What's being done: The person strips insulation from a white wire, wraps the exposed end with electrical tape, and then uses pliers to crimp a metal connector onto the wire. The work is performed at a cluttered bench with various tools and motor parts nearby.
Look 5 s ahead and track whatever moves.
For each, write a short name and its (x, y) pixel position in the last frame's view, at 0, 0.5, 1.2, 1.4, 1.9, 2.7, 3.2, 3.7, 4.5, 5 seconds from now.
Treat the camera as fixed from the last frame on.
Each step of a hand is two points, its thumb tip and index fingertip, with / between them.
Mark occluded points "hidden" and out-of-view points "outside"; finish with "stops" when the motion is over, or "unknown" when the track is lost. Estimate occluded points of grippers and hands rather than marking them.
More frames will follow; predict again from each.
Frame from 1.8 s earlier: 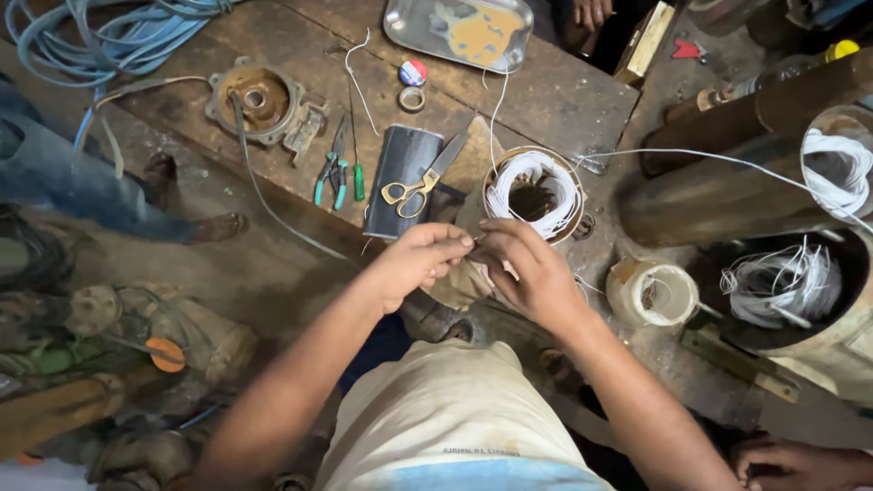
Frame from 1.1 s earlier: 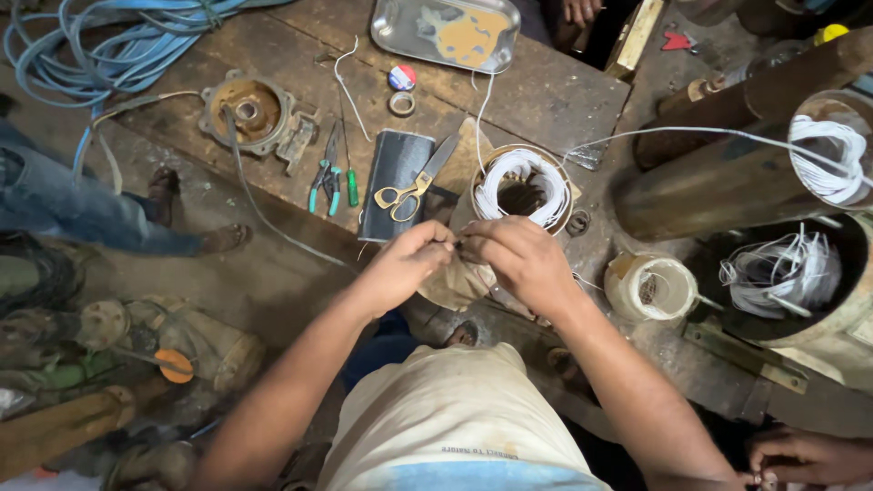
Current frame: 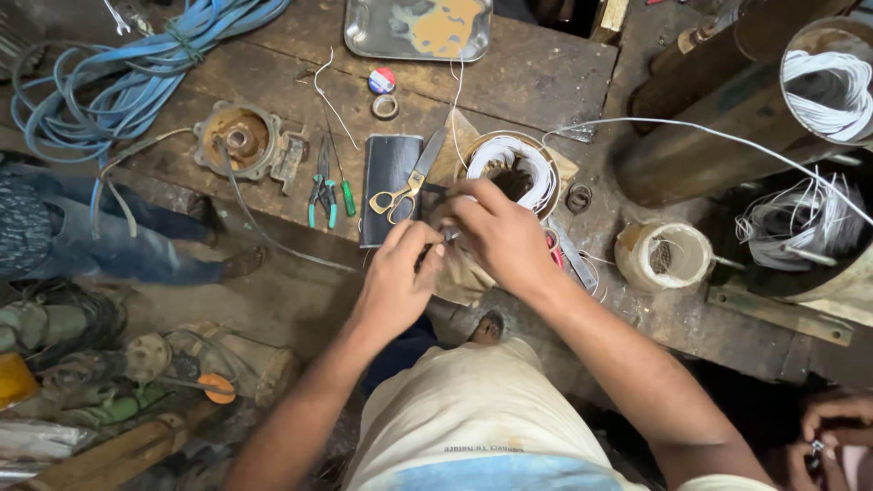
black electrical tape roll: (550, 240) (550, 240) (550, 240) (550, 240) (550, 240) hidden hidden hidden (545, 259) (478, 335)
grey power cable with spliced leads: (303, 255) (294, 258) (295, 252) (296, 256) (297, 267) (287, 277) (288, 264) (286, 254) (333, 278) (312, 310)
left hand: (438, 248)/(434, 240) (442, 246)/(438, 230) (434, 244)/(432, 234) (442, 250)/(441, 233) (445, 241)/(445, 239) (443, 245)/(444, 241) (444, 252)/(437, 241) (447, 242)/(441, 236) (456, 277)/(437, 249) (464, 325)/(455, 312)
right hand: (460, 230)/(452, 213) (449, 225)/(447, 204) (453, 232)/(447, 218) (447, 227)/(437, 211) (456, 253)/(451, 250) (465, 267)/(461, 241) (452, 234)/(450, 217) (485, 240)/(484, 232) (549, 269)/(547, 264) (483, 344)/(488, 332)

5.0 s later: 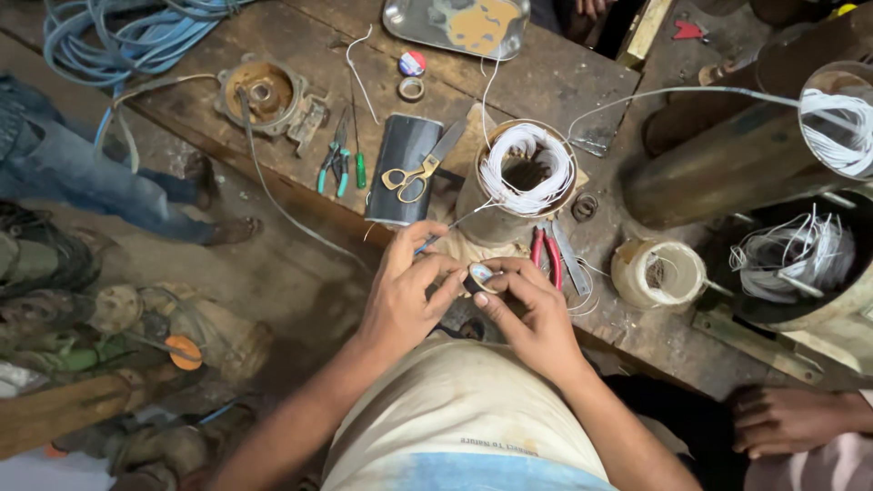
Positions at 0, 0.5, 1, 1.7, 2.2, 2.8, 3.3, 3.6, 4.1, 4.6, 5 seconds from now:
black electrical tape roll: (482, 278) (439, 251) (387, 239) (371, 198) (370, 194) (388, 220) (391, 202) (408, 227) (425, 184) (460, 233) (446, 176)
grey power cable with spliced leads: (314, 235) (250, 214) (225, 203) (216, 197) (202, 183) (211, 178) (225, 194) (229, 193) (276, 196) (319, 220) (307, 197)
left hand: (464, 277)/(457, 263) (379, 232)/(378, 208) (358, 228)/(365, 212) (355, 206)/(351, 206) (352, 210)/(338, 206) (353, 198)/(352, 187) (379, 196)/(371, 203) (375, 205)/(372, 200) (426, 193)/(408, 201) (440, 212)/(437, 205) (447, 197)/(429, 200)
right hand: (479, 301)/(486, 292) (445, 261)/(440, 271) (387, 255)/(391, 257) (370, 229)/(385, 194) (365, 205)/(379, 171) (392, 220)/(403, 238) (393, 223)/(393, 215) (417, 227)/(417, 242) (443, 222)/(442, 195) (484, 213)/(481, 233) (487, 207)/(473, 197)

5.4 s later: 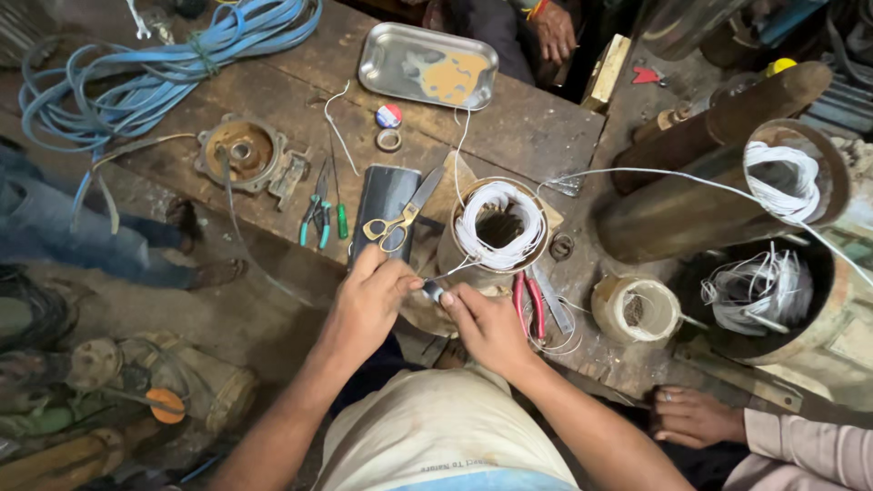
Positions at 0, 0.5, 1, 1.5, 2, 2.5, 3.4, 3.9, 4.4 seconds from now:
black electrical tape roll: (432, 291) (423, 269) (456, 290) (452, 294) (456, 268) (459, 279) (474, 293) (470, 302) (474, 302)
grey power cable with spliced leads: (276, 284) (285, 290) (288, 302) (287, 293) (291, 290) (291, 289) (300, 293) (315, 305) (314, 316)
left hand: (418, 282)/(410, 279) (435, 280)/(416, 286) (432, 297)/(428, 287) (440, 281)/(420, 285) (439, 290)/(434, 281) (444, 285)/(429, 279) (455, 271)/(436, 278) (471, 273)/(448, 276) (475, 291)/(471, 291)
right hand: (445, 298)/(449, 306) (450, 301)/(443, 283) (484, 275)/(481, 301) (444, 303)/(442, 281) (495, 261)/(482, 277) (459, 304)/(464, 286) (472, 309)/(461, 290) (475, 286)/(467, 296) (484, 304)/(476, 304)

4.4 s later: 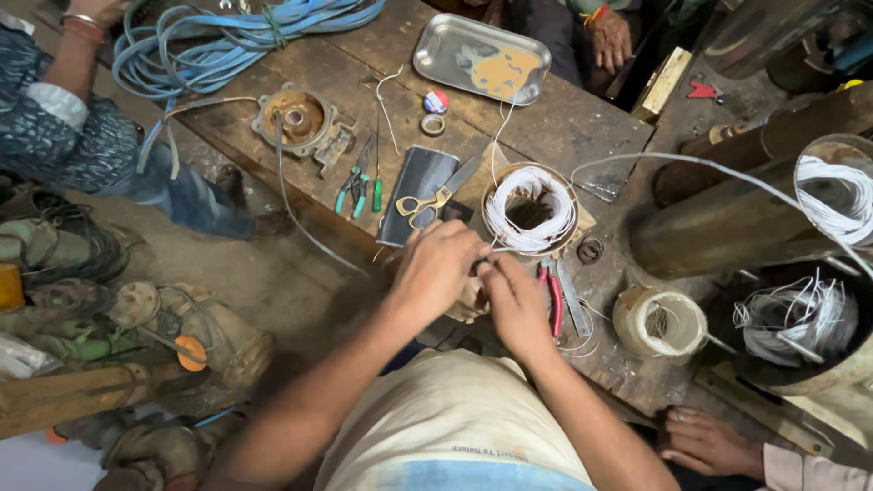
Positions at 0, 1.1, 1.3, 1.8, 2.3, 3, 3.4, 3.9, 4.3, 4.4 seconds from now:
black electrical tape roll: (480, 266) (454, 317) (441, 317) (424, 301) (422, 294) (395, 257) (420, 289) (409, 271) (399, 245) (407, 254)
grey power cable with spliced leads: (325, 248) (304, 277) (303, 271) (281, 276) (281, 268) (277, 266) (277, 268) (283, 257) (280, 251) (281, 250)
left hand: (481, 250)/(478, 251) (431, 322)/(428, 304) (424, 317)/(417, 306) (402, 299)/(396, 263) (396, 292)/(400, 281) (398, 274)/(392, 273) (392, 280)/(389, 270) (405, 277)/(398, 272) (411, 257)/(398, 265) (416, 260)/(406, 266)
right hand: (489, 268)/(482, 269) (452, 340)/(457, 331) (441, 340)/(449, 331) (436, 313)/(431, 319) (425, 310)/(423, 315) (442, 286)/(450, 270) (428, 297)/(424, 304) (425, 281)/(433, 275) (440, 275)/(442, 270) (430, 284)/(426, 278)

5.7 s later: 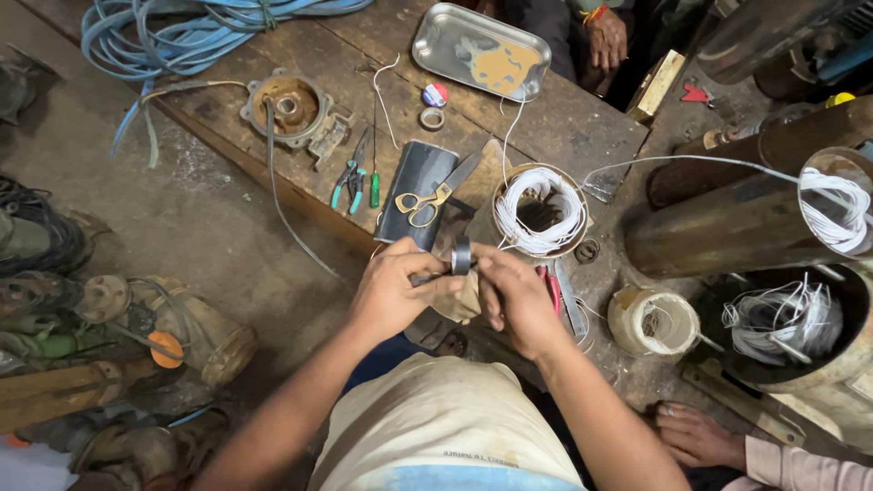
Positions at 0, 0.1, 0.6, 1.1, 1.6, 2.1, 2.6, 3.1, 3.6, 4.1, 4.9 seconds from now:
black electrical tape roll: (460, 256) (451, 243) (473, 283) (450, 255) (466, 246) (480, 283) (474, 263) (467, 242) (485, 278) (473, 280) (486, 267)
grey power cable with spliced leads: (307, 251) (307, 246) (309, 243) (316, 243) (320, 242) (327, 241) (330, 239) (332, 241) (331, 236) (330, 236) (336, 234)
left hand: (455, 280)/(439, 273) (457, 263)/(441, 265) (450, 263)/(443, 258) (466, 259)/(447, 265) (468, 264)/(449, 262) (468, 261)/(460, 256) (481, 255)/(461, 260) (480, 262)/(462, 259) (477, 257)/(466, 249) (495, 242)/(469, 258) (494, 238)/(475, 248)
right hand: (487, 265)/(465, 256) (485, 269)/(473, 258) (497, 264)/(496, 288) (472, 271)/(466, 279) (516, 251)/(492, 246) (516, 260)/(520, 293) (489, 274)/(483, 265) (523, 253)/(503, 247) (533, 254)/(531, 285) (489, 280)/(486, 270) (510, 268)/(506, 264)

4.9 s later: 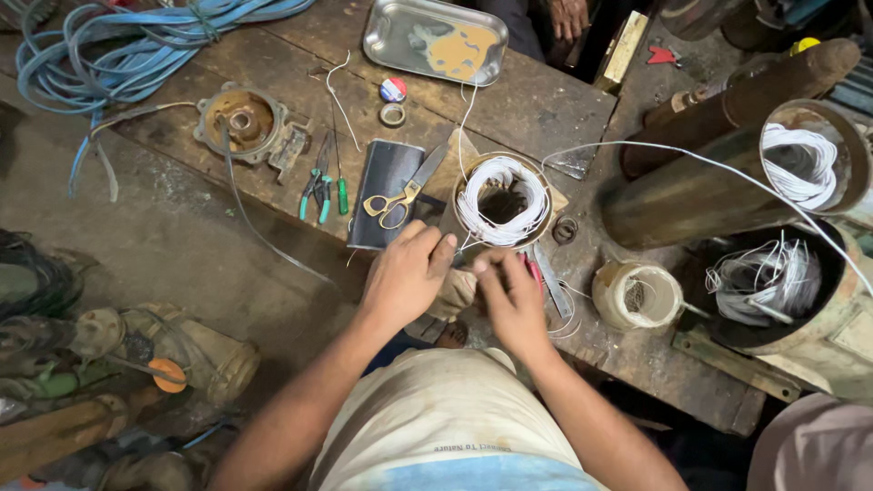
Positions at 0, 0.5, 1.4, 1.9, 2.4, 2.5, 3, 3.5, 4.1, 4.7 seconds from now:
black electrical tape roll: (471, 258) (445, 267) (454, 351) (550, 254) stops
small motor stator with white windings: (499, 203) (499, 203) (499, 203) (499, 203) (455, 191) (448, 188) (417, 186) (397, 169) (361, 161) (323, 153)
grey power cable with spliced leads: (286, 256) (289, 258) (292, 280) (258, 268) (285, 218) (311, 273) (190, 235) (205, 246) (190, 248) (166, 235)
left hand: (453, 239)/(436, 251) (462, 245)/(443, 245) (461, 268)/(450, 263) (396, 255)/(408, 237) (390, 229)/(407, 223) (380, 221)/(400, 216) (359, 224)/(365, 222) (367, 219)/(380, 216) (348, 221)/(364, 211) (199, 2)/(226, 19)
right hand: (474, 267)/(471, 262) (461, 272)/(456, 255) (480, 402)/(458, 397) (513, 289)/(521, 278) (311, 316)/(322, 281) (303, 323)/(316, 309) (335, 333)/(342, 318) (377, 345)/(375, 332) (363, 345)/(371, 337) (362, 348)/(366, 338)

